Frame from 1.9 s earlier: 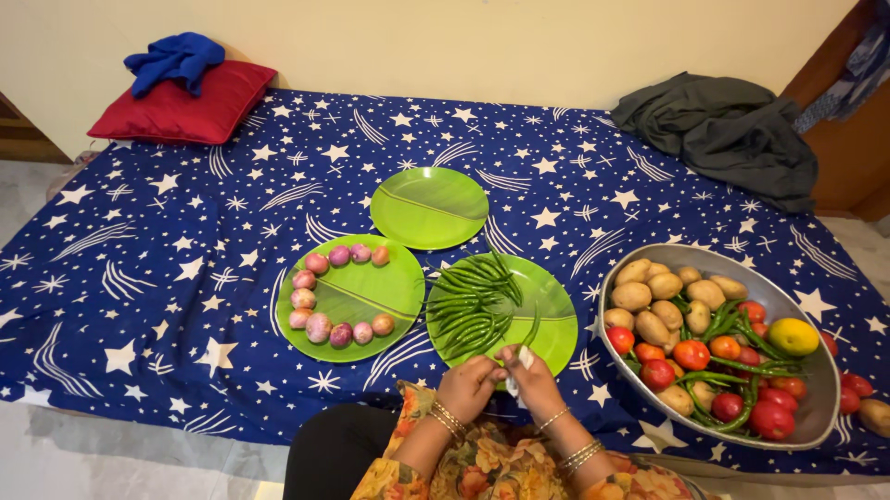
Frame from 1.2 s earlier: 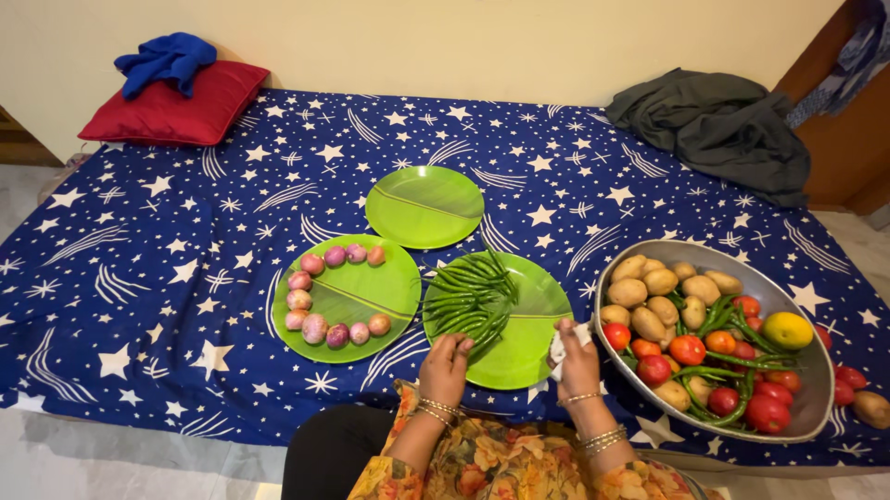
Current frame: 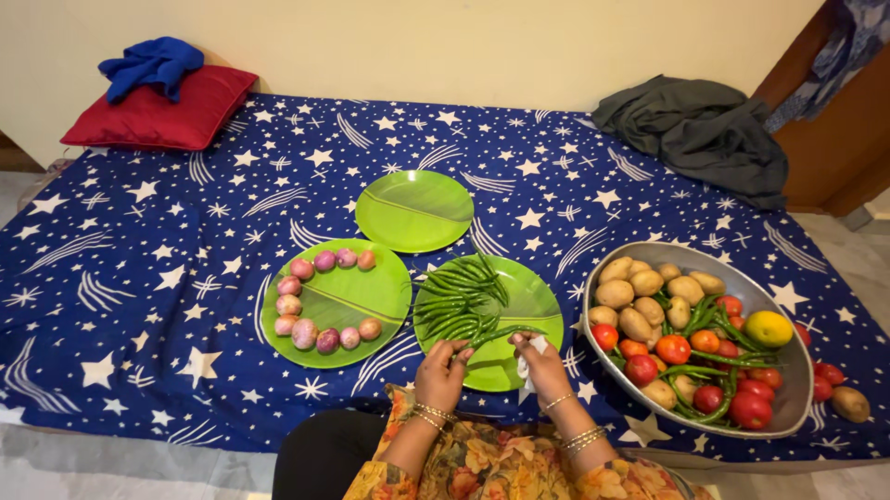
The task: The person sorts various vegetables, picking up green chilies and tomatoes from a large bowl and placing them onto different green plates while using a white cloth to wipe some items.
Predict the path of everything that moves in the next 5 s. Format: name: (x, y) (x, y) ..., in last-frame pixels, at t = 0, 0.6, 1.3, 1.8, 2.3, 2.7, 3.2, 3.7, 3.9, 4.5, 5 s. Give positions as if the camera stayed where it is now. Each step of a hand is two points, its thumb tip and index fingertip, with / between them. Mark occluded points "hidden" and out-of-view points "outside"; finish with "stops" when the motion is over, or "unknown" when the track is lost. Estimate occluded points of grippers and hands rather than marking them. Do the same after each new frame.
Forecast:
long green chili: (501, 332) (507, 334) (508, 334) (511, 333) (507, 345) (510, 345) (517, 338) stops
left hand: (470, 350)/(465, 345) (473, 350)/(470, 343) (473, 351)/(471, 344) (478, 353)/(472, 348) (482, 360)/(479, 355) (483, 360)/(481, 354) (487, 361)/(481, 355) stops
right hand: (517, 336)/(511, 341) (518, 339)/(511, 342) (516, 338)/(512, 345) (499, 351)/(505, 353) (535, 328)/(523, 332) (512, 337)/(507, 340) (501, 345)/(498, 349) stops

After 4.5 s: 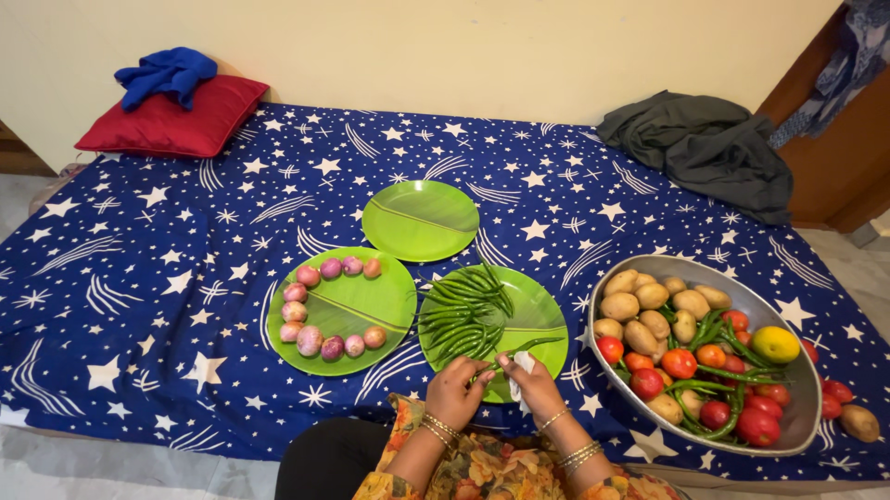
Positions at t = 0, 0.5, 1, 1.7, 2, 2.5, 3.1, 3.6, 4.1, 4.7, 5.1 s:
white cloth: (520, 372) (521, 373) (510, 382) (517, 378) (518, 377) (513, 381) (532, 375) (516, 381) (516, 382) (510, 387) (538, 380)
long green chili: (523, 347) (522, 348) (513, 341) (521, 341) (522, 345) (526, 360) (521, 361) (530, 358) (529, 357) (529, 360) (519, 370)
right hand: (503, 358)/(499, 363) (504, 358)/(499, 362) (492, 367)/(484, 371) (503, 361)/(492, 368) (503, 360)/(492, 367) (500, 364)/(490, 374) (522, 351)/(511, 359) (503, 363)/(491, 368) (504, 363)/(492, 369) (496, 369)/(484, 374) (529, 356)/(521, 365)

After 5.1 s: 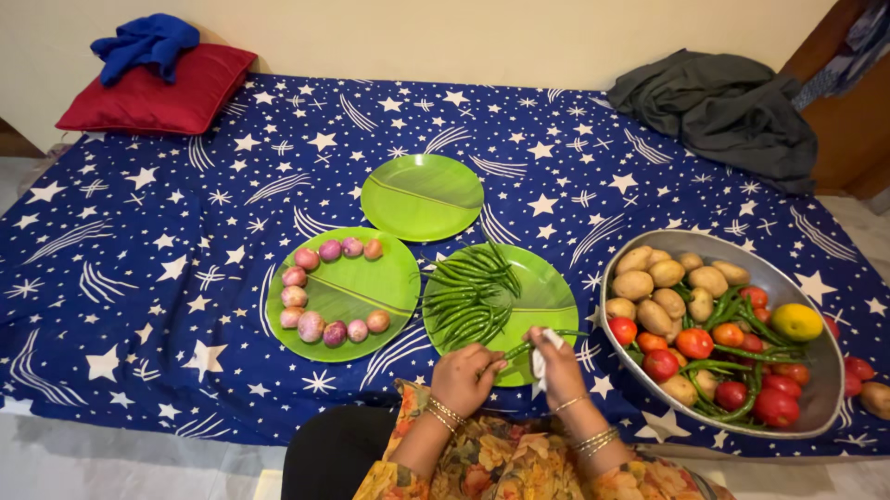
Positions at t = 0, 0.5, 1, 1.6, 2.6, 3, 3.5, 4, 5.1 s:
white cloth: (544, 356) (542, 361) (563, 353) (562, 358) (565, 352) (521, 368) (582, 348) (545, 359) (545, 361)
long green chili: (526, 347) (519, 347) (584, 335) (584, 341) (527, 336) (516, 346) (510, 319) (525, 338) (521, 336)
left hand: (503, 364)/(501, 359) (493, 359)/(495, 356) (509, 472)/(503, 440) (487, 435)/(481, 392) (492, 346)/(490, 346) (499, 354)/(499, 350) (482, 339)/(482, 334) (499, 350)/(499, 346) (494, 351)/(497, 345)
right hand: (535, 332)/(526, 341) (538, 340)/(530, 331) (561, 327)/(556, 333) (563, 329)/(558, 334) (564, 326)/(558, 325) (522, 350)/(512, 339) (596, 321)/(587, 323) (548, 331)/(535, 334) (546, 336)/(537, 334)

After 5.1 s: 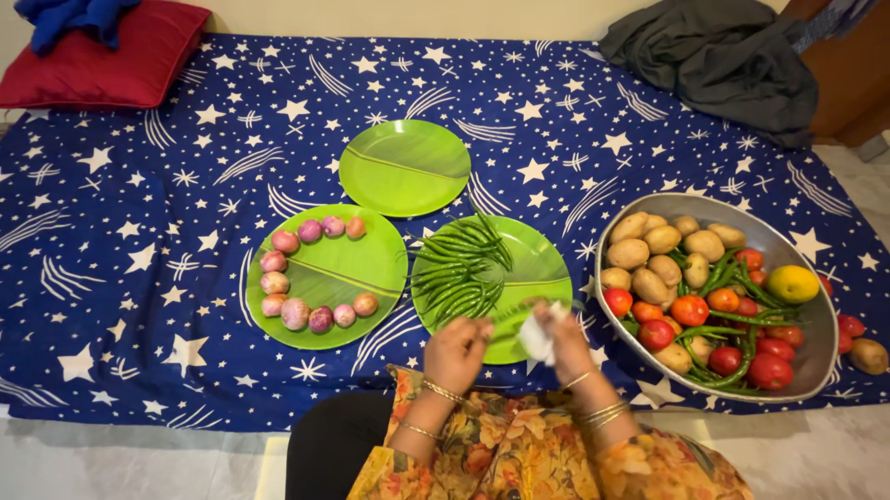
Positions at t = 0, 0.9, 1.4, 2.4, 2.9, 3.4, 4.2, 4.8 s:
white cloth: (540, 335) (553, 326) (519, 344) (519, 347) (517, 340) (515, 342) (476, 304) (477, 308)
long green chili: (515, 312) (517, 308) (507, 328) (516, 319) (530, 310) (515, 315) (459, 293) (471, 304)
left hand: (487, 332)/(490, 325) (484, 323)/(483, 318) (501, 340)/(493, 331) (495, 328)/(488, 319) (499, 338)/(491, 332) (511, 342)/(506, 319) (468, 312)/(474, 308) (476, 319)/(476, 312)
right hand: (541, 309)/(531, 308) (561, 297)/(553, 300) (509, 321)/(505, 318) (531, 312)/(510, 310) (512, 320)/(505, 314) (512, 316)/(498, 323) (477, 433)/(473, 414) (498, 424)/(496, 420)

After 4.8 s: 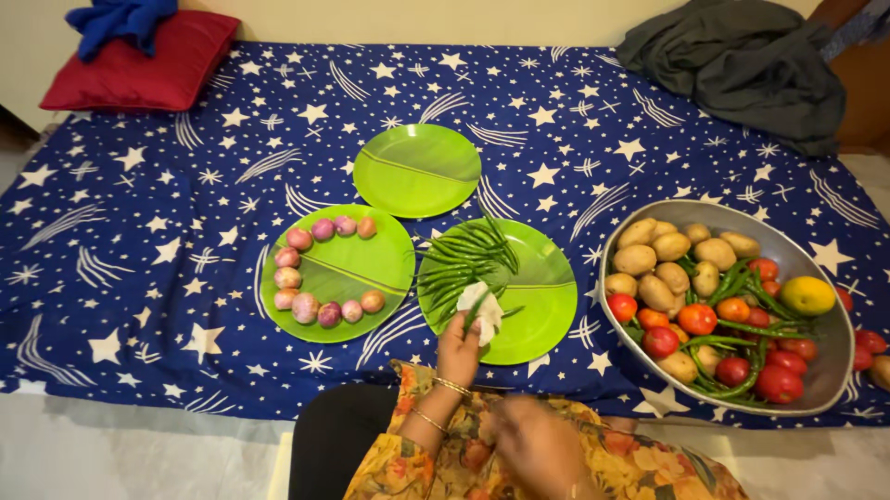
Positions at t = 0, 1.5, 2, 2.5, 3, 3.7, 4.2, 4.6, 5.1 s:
white cloth: (481, 310) (480, 321) (502, 340) (512, 340) (534, 340) (590, 347) (529, 320) (540, 333) (590, 347)
long green chili: (476, 306) (494, 327) (497, 319) (511, 312) (542, 318) (556, 352) (523, 332) (557, 331) (518, 335)
left hand: (480, 320)/(481, 313) (478, 343)/(478, 327) (498, 340)/(506, 329) (493, 334)/(499, 309) (519, 354)/(512, 349) (524, 367)/(521, 366) (512, 345)/(511, 337) (519, 355)/(511, 349) (500, 342)/(495, 337)
right hand: (496, 424)/(495, 420) (638, 266)/(660, 231) (504, 338)/(506, 314) (503, 332)/(501, 322) (536, 318)/(520, 322) (652, 302)/(633, 310) (511, 333)/(522, 330) (529, 317)/(524, 332) (617, 299)/(614, 306)

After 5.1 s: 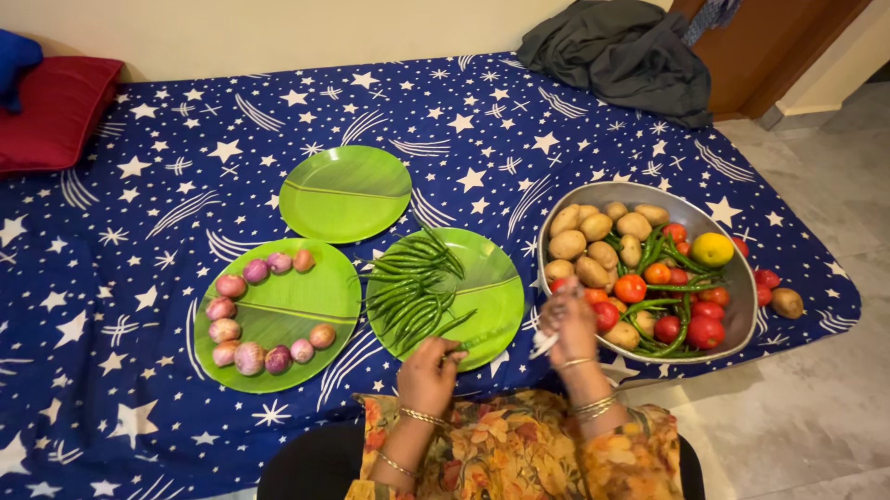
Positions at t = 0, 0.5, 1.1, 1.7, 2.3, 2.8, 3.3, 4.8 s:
white cloth: (547, 337) (559, 323) (552, 329) (550, 328) (552, 329) (649, 271) (632, 251) (456, 383)
long green chili: (476, 340) (452, 342) (459, 343) (450, 336) (445, 331) (448, 330) (448, 330) hidden
left hand: (460, 351)/(454, 347) (434, 355)/(425, 354) (437, 361)/(425, 360) (434, 358)/(422, 365) (429, 354)/(414, 359) (443, 348)/(432, 352) (458, 353)/(448, 359) (450, 340)/(455, 328)
right hand: (562, 286)/(561, 293) (568, 280)/(561, 301) (552, 284)/(549, 306) (548, 287)/(546, 306) (547, 287)/(545, 305) (634, 275)/(650, 272) (621, 256)/(621, 253) (460, 384)/(450, 370)

